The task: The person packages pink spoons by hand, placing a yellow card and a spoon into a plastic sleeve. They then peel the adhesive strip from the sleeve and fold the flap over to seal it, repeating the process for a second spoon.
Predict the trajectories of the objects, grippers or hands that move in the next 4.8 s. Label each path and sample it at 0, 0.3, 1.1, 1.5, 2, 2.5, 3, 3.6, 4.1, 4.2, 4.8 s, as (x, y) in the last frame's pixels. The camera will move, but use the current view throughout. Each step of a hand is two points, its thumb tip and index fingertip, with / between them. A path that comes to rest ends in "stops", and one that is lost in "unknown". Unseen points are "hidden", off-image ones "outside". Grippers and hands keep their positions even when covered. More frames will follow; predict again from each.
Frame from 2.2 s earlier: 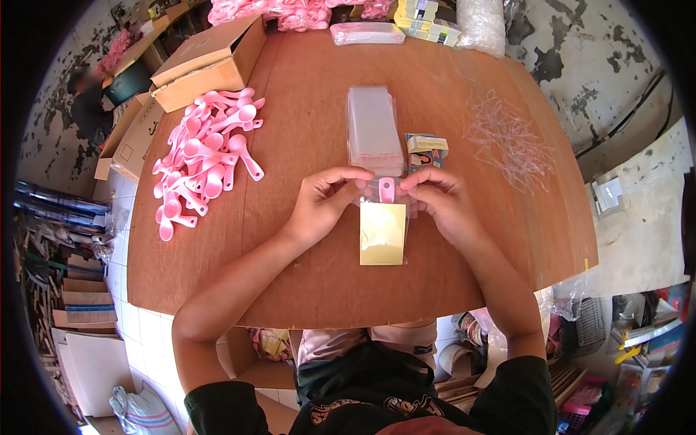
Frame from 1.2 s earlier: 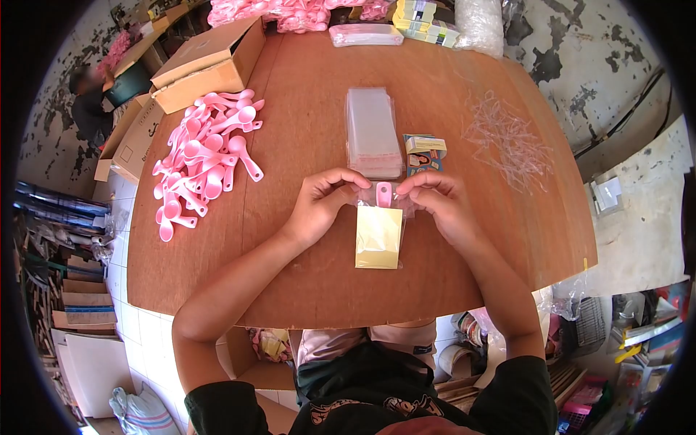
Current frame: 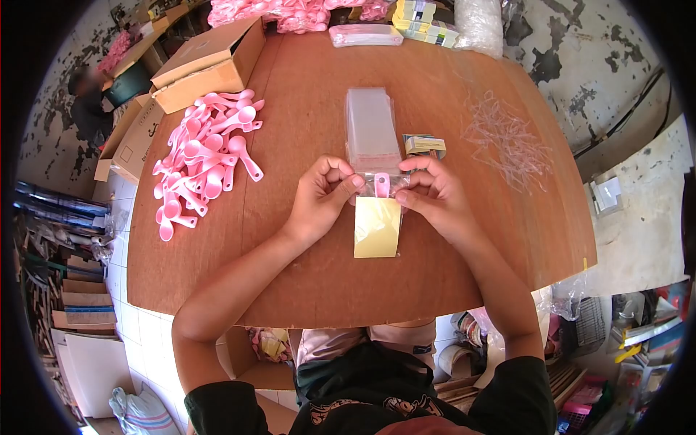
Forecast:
clear packet with pink spoon and yellow card: (377, 216) (380, 214) (370, 216) (371, 214) (377, 209) (365, 207) (260, 344) hidden hidden hidden hidden
clear plastic sleeve: hidden hidden hidden hidden hidden hidden hidden (374, 132) (358, 187) (363, 221) (365, 210)
left hand: (358, 179)/(352, 174) (371, 191)/(364, 168) (380, 207)/(369, 162) (376, 202)/(368, 164) (373, 196)/(368, 164) (361, 195)/(360, 168) (262, 354)/(260, 336) (347, 302)/(367, 289) (348, 189)/(360, 168) (356, 200)/(368, 185) (351, 195)/(353, 187)
right hand: (398, 193)/(401, 169) (400, 191)/(404, 167) (392, 206)/(393, 172) (396, 200)/(396, 171) (401, 193)/(403, 165) (407, 185)/(407, 163) (410, 187)/(409, 170) (375, 191)/(384, 157) (383, 213)/(377, 187) (389, 221)/(375, 201) (424, 178)/(424, 174)

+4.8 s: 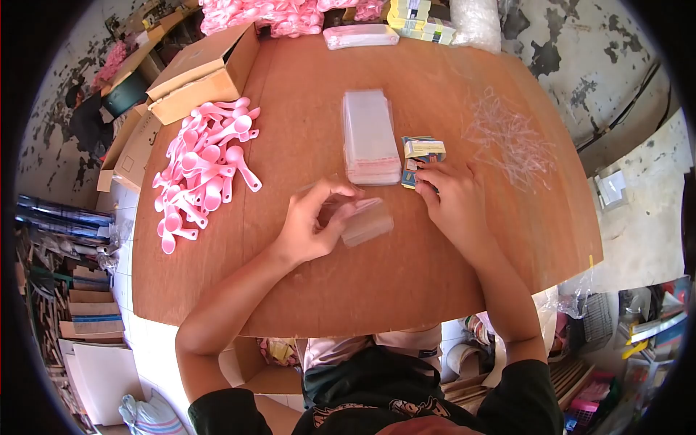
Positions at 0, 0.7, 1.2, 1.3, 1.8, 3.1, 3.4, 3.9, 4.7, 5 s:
clear plastic sleeve: (364, 220) (361, 197) (362, 196) (362, 196) (365, 199) (368, 205) (360, 208) (357, 203) (370, 206) (364, 212)
yellow card with blue printed front: (420, 171) (421, 178) (417, 175) (418, 175) (417, 176) (402, 175) (391, 189) (389, 214) (405, 174) (397, 181)
left hand: (349, 205)/(351, 196) (353, 200)/(355, 198) (352, 193)/(354, 198) (353, 193)/(356, 198) (354, 203)/(357, 202) (358, 205)/(361, 204) stops
right hand: (424, 183)/(424, 178) (434, 169)/(439, 169) (412, 197)/(419, 199) (412, 198)/(419, 200) (412, 194)/(416, 195) (441, 171)/(437, 160) (427, 176)/(422, 168) (426, 197)/(423, 190) (447, 173)/(440, 166) (431, 172)/(426, 166)

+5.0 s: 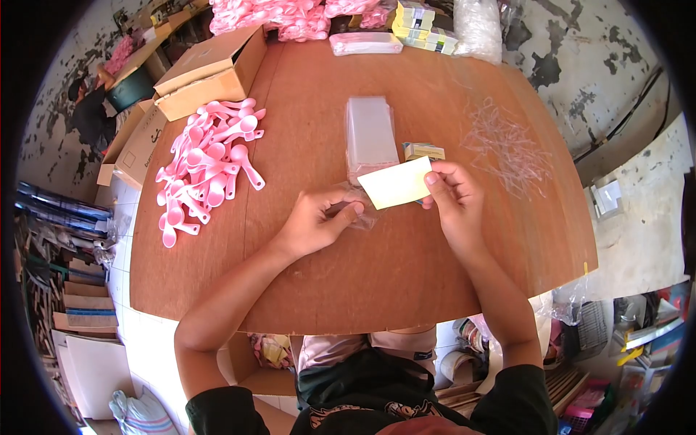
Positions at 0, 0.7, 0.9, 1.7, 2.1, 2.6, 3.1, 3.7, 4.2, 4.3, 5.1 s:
clear plastic sleeve: (364, 212) (362, 217) (364, 221) (366, 228) (357, 240) (359, 256) (354, 264) (352, 269) (353, 271) (353, 271) (359, 258)
yellow card with blue printed front: (397, 183) (387, 195) (388, 196) (378, 204) (379, 212) (379, 213) (374, 231) (357, 261) (353, 271) (352, 272) (357, 261)
left hand: (358, 208)/(361, 208) (359, 209)/(364, 209) (360, 211)/(361, 213) (362, 215)/(367, 210) (366, 221)/(373, 219) (365, 217)/(375, 216) (372, 228)/(381, 225) (372, 231)/(382, 218) (377, 237)/(382, 219) (377, 238)/(383, 220) (372, 229)/(379, 209)
right hand: (429, 174)/(425, 170) (418, 182)/(414, 180) (418, 183)/(414, 181) (408, 192)/(404, 185) (407, 191)/(404, 188) (406, 191)/(401, 189) (399, 203)/(396, 201) (386, 238)/(377, 233) (388, 256)/(374, 243) (388, 259)/(376, 245) (387, 230)/(379, 232)

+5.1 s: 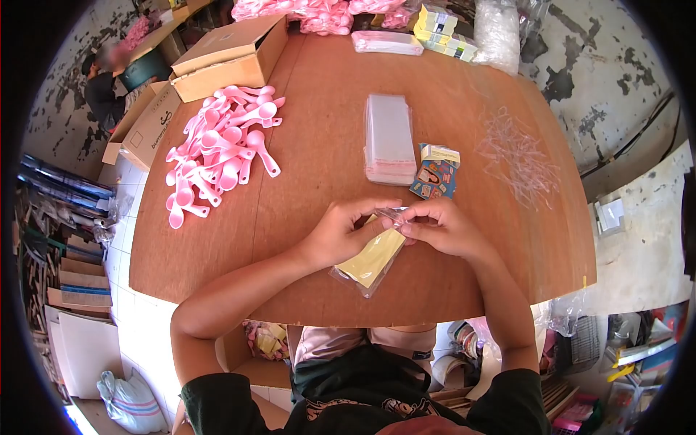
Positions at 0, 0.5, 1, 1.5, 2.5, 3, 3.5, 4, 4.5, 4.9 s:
clear plastic sleeve: (372, 252) (391, 194) (354, 187) (344, 198) (356, 230) (355, 224) (338, 197) (337, 193) (341, 191) (345, 194)
yellow card with blue printed front: (370, 254) (388, 195) (352, 173) (340, 185) (346, 195) (349, 199) (325, 172) (326, 173) (324, 173) (330, 173)
pink plastic spoon: (263, 153) (263, 153) (263, 153) (263, 153) (239, 155) (277, 117) (414, 229) (369, 245) (366, 208) (359, 209)
left hand: (387, 224)/(395, 206) (368, 195)/(363, 168) (329, 161)/(374, 163) (330, 158)/(365, 177) (357, 179)/(370, 176) (360, 179)/(369, 174) (323, 149)/(343, 159) (317, 144)/(346, 158) (315, 146)/(348, 160) (326, 154)/(364, 164)
right hand: (402, 226)/(394, 227) (409, 208)/(412, 176) (387, 249)/(374, 211) (381, 257)/(367, 232) (264, 175)/(252, 163) (299, 135)/(292, 121) (449, 254)/(442, 246) (398, 282)/(387, 278) (382, 258)/(372, 252) (378, 237)/(368, 237)

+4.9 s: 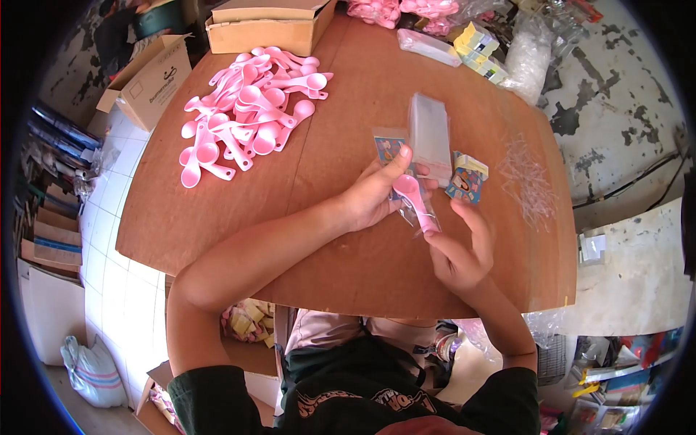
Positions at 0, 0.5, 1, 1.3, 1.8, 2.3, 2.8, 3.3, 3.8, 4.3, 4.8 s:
clear plastic sleeve: (405, 185) (470, 198) (465, 232) (420, 242) (416, 255) (414, 262) (416, 259) (415, 259) (420, 259) (423, 251) (422, 245)
yellow card with blue printed front: (394, 161) (461, 200) (452, 248) (410, 255) (409, 264) (406, 270) (402, 272) (405, 271) (408, 270) (407, 268) (406, 261)
pink plastic spoon: (416, 202) (482, 189) (465, 232) hidden hidden hidden (386, 294) (386, 294) (388, 293) (391, 292) (440, 251)
thin adhesive backing strip: hidden hidden hidden hidden hidden hidden hidden hidden (462, 218) (547, 171) (527, 174)
left hand: (402, 143)/(423, 160) (400, 142)/(420, 150) (425, 186)/(448, 188) (440, 207)/(450, 193) (435, 223)/(445, 196) (436, 232)/(445, 221) (437, 233)/(453, 222) (435, 231)/(449, 207) (439, 231)/(459, 213) (440, 229)/(461, 205) (438, 219)/(450, 193)
right hand: (437, 232)/(435, 230) (524, 194)/(535, 179) (495, 191)/(498, 178) (454, 185)/(453, 180) (454, 200)/(459, 196) (454, 212)/(459, 213) (499, 190)/(493, 191) (458, 219)/(468, 211) (470, 216)/(471, 214) (545, 170)/(540, 169) (522, 180)/(523, 167)

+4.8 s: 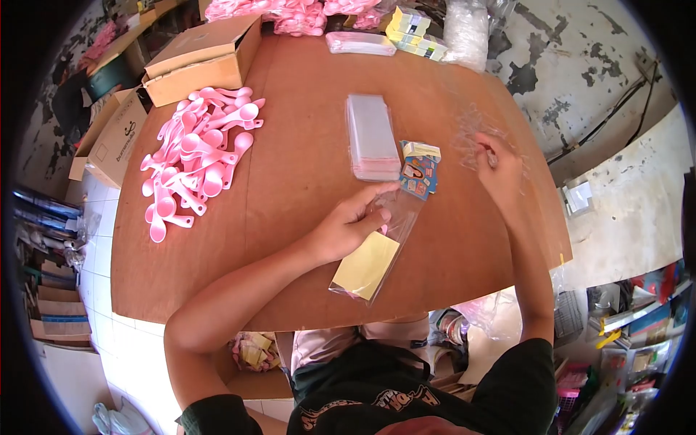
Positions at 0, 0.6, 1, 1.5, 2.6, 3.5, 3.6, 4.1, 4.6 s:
clear plastic sleeve: (377, 246) (434, 167) (391, 243) (387, 220) (389, 226) (390, 232) (389, 232) (387, 232) (381, 227)
yellow card with blue printed front: (365, 265) (376, 263) (386, 260) (386, 236) (389, 236) (388, 237) (388, 237) (385, 237) (380, 232)
pink plastic spoon: (377, 255) (427, 155) (387, 227) (384, 202) hidden hidden hidden hidden hidden
left hand: (387, 217)/(395, 187) (352, 178)/(381, 167) (375, 211)/(406, 198) (391, 214)/(397, 205) (375, 197)/(383, 193) (369, 199)/(383, 196) (369, 200)/(383, 197) (366, 194)/(380, 200) (377, 195)/(379, 183)
right hand: (474, 152)/(472, 139) (473, 179)/(482, 165) (408, 181)/(406, 182) (406, 195)/(398, 187) (407, 197)/(403, 189) (414, 201)/(404, 201) (414, 203)/(405, 202) (413, 199)/(405, 201) (403, 207)/(401, 197)

